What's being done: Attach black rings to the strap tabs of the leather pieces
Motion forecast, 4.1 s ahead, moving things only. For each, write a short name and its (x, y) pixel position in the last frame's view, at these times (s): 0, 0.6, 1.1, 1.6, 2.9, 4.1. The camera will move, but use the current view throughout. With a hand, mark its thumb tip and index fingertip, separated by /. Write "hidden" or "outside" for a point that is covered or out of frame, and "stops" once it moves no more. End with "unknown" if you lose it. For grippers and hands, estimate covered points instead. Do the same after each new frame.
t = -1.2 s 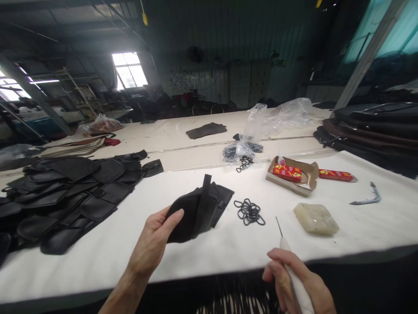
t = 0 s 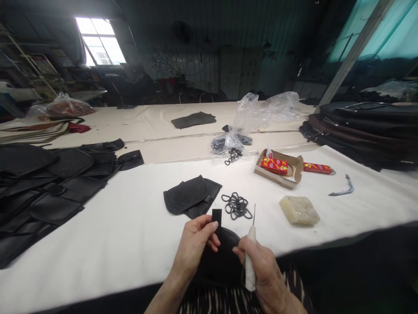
white-handled awl: (251, 253) (246, 218) (248, 218) (231, 229) (230, 240) (240, 238)
black leather piece with strap tab: (219, 255) (221, 261) (221, 264) (212, 267) (210, 264) (213, 257)
small black ring: hidden (237, 213) (232, 216) (219, 219) (217, 229) hidden
left hand: (220, 221)/(221, 226) (223, 225)/(227, 231) (222, 226)/(228, 233) (221, 228)/(225, 238) (221, 234)/(226, 226) (209, 239)/(224, 263)
right hand: (240, 248)/(238, 254) (244, 216)/(239, 221) (240, 216)/(236, 219) (226, 228)/(220, 226) (224, 239)/(216, 239) (226, 234)/(226, 233)

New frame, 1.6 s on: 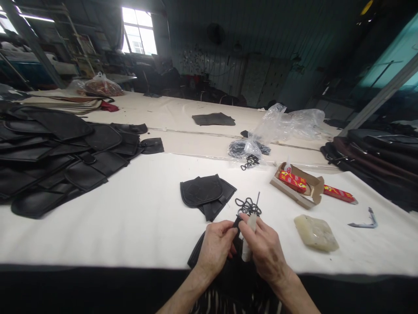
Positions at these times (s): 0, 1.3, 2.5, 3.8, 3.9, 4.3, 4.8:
white-handled awl: (250, 232) (248, 243) (261, 243) (252, 275) stops
black leather piece with strap tab: (225, 264) (224, 262) (231, 255) (228, 260) stops
small black ring: (238, 220) (234, 229) hidden hidden hidden hidden hidden
left hand: (237, 229)/(240, 240) (236, 235)/(241, 228) (226, 237)/(238, 264) (225, 252)/(233, 259) (229, 256)/(236, 267) (234, 259)/(240, 271) (234, 261)/(242, 270)
right hand: (245, 230)/(238, 227) (242, 240)/(233, 239) (246, 236)/(246, 235) (238, 264)/(240, 268) (239, 264)/(241, 269) stops

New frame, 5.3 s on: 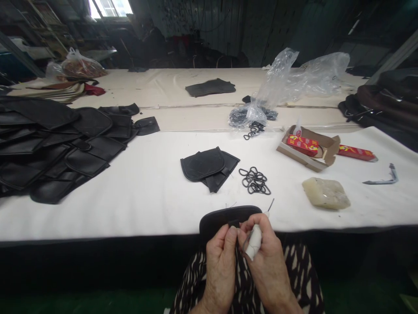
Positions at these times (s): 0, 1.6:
white-handled awl: (255, 237) (260, 251)
right hand: (241, 228)/(245, 231) (246, 238)/(247, 245)

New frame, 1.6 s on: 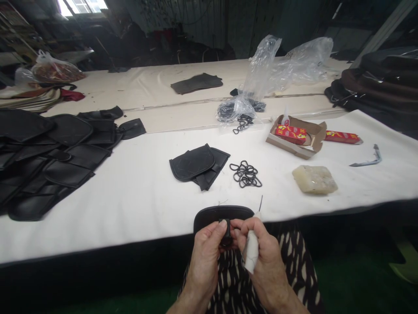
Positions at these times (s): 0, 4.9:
white-handled awl: (252, 244) (382, 205)
black leather piece with strap tab: (223, 228) (228, 205)
left hand: (229, 221)/(238, 231) (232, 207)/(235, 207)
right hand: (237, 234)/(239, 240) (370, 189)/(359, 202)

